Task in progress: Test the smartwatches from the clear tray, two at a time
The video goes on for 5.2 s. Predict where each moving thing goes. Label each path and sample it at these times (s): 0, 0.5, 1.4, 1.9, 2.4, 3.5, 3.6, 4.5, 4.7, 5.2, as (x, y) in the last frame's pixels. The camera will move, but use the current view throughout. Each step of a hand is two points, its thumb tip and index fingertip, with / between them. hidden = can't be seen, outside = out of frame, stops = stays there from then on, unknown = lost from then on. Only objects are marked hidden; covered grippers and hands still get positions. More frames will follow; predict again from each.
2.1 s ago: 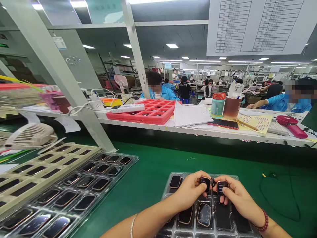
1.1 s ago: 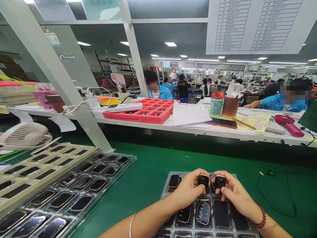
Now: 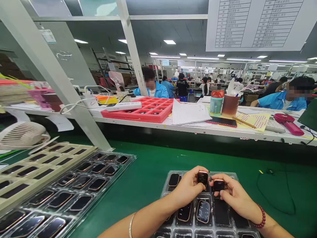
left hand: (205, 189)/(209, 174) (206, 190)/(209, 175) (206, 189)/(210, 177) (203, 190)/(209, 174) (203, 189)/(209, 173) (208, 186)/(209, 175) (208, 187)/(209, 175) (207, 174)/(211, 175) (209, 184)/(209, 174) (210, 186)/(209, 174)
right hand: (219, 192)/(212, 179) (219, 187)/(212, 177) (221, 191)/(213, 175) (220, 184)/(214, 173) (220, 187)/(215, 173) (218, 187)/(213, 175) (217, 188)/(213, 176) (220, 183)/(217, 185) (220, 184)/(216, 183) (218, 188)/(214, 180)

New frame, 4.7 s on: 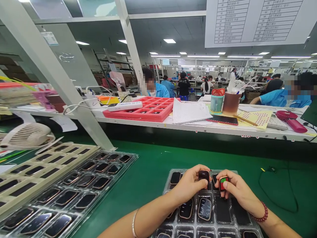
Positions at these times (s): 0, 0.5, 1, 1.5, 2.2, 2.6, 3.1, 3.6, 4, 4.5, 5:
left hand: (210, 182)/(210, 173) (210, 184)/(210, 173) (211, 179)/(210, 181) (207, 173)/(211, 175) (207, 178)/(211, 169) (210, 180)/(210, 174) (209, 184)/(210, 175) (207, 185)/(209, 170) (208, 186)/(210, 171) (206, 185)/(211, 167) (206, 185)/(209, 171)
right hand: (221, 183)/(217, 181) (219, 187)/(215, 178) (221, 182)/(216, 181) (221, 179)/(215, 179) (219, 185)/(217, 181) (218, 185)/(216, 181) (219, 183)/(215, 180) (220, 186)/(215, 176) (219, 189)/(216, 179) (220, 190)/(217, 180) (222, 190)/(216, 174)

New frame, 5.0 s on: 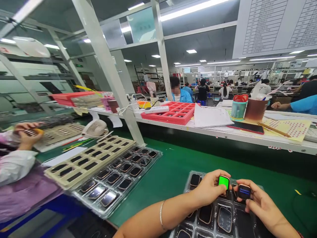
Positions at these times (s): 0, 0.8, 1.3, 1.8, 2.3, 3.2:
rose-gold smartwatch: (224, 183) (224, 181) (222, 171) (227, 182) (227, 186) (227, 186)
rose-gold smartwatch: (244, 192) (245, 190) (252, 178) (245, 191) (246, 195) (246, 195)
left hand: (227, 192)/(230, 179) (230, 196)/(228, 175) (217, 163)/(230, 177) (230, 192)/(231, 175) (230, 194)/(234, 181) (230, 194)/(233, 180)
right hand: (243, 201)/(237, 183) (241, 196)/(239, 175) (255, 175)/(242, 179) (241, 199)/(237, 182) (240, 200)/(237, 190) (240, 201)/(237, 189)

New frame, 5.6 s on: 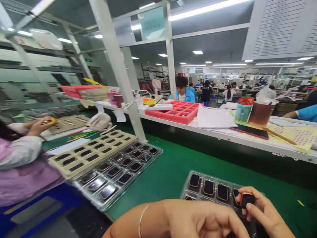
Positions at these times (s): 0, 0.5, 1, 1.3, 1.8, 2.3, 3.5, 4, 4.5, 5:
rose-gold smartwatch: hidden (223, 174) (224, 181) (220, 173) (188, 199) (220, 178) (225, 175) (226, 182) stops
rose-gold smartwatch: (248, 201) (264, 231) (253, 210) (242, 182) (246, 186) (251, 192) (238, 179) (236, 185) stops
right hand: (244, 202)/(237, 193) outside/(253, 216) (261, 189)/(241, 182) (242, 183)/(236, 170) unknown

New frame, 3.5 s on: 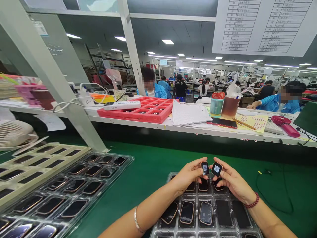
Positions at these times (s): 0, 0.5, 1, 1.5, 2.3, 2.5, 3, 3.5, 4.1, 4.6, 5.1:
rose-gold smartwatch: (205, 168) (207, 174) (207, 174) (207, 174) (226, 207) (226, 210) (223, 211) stops
rose-gold smartwatch: (216, 169) (215, 174) (215, 175) (214, 176) (245, 209) (248, 215) (243, 215) stops
rose-gold smartwatch: hidden hidden outside outside outside outside outside (201, 173) (202, 175) (201, 180) (201, 182)
rose-gold smartwatch: hidden hidden outside outside outside outside outside (219, 178) (215, 175) (217, 181) (217, 184)
left hand: (207, 170)/(207, 159) (208, 177)/(208, 163) (208, 176)/(208, 167) (208, 175)/(209, 167) (231, 204)/(232, 206) (224, 216)/(229, 207) outside (201, 173)/(204, 168) (202, 181)/(205, 169) (205, 175)/(206, 173) (205, 181)/(207, 176)
right hand: (219, 172)/(215, 158) (217, 176)/(212, 168) (217, 177)/(212, 168) (216, 177)/(211, 167) (241, 201)/(241, 204) (241, 219)/(236, 211) outside (218, 181)/(213, 174) (217, 176)/(211, 168) (215, 179)/(210, 174) (214, 183)/(209, 179)

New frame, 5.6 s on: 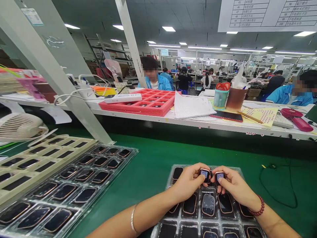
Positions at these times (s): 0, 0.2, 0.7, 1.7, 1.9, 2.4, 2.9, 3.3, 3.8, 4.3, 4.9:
left hand: (208, 176)/(211, 172) (209, 177)/(211, 173) (208, 177)/(211, 170) (208, 174)/(208, 165) (206, 171)/(209, 169) (207, 179)/(209, 166) (207, 177)/(209, 171) (207, 177)/(209, 171) (205, 177)/(207, 168) stops

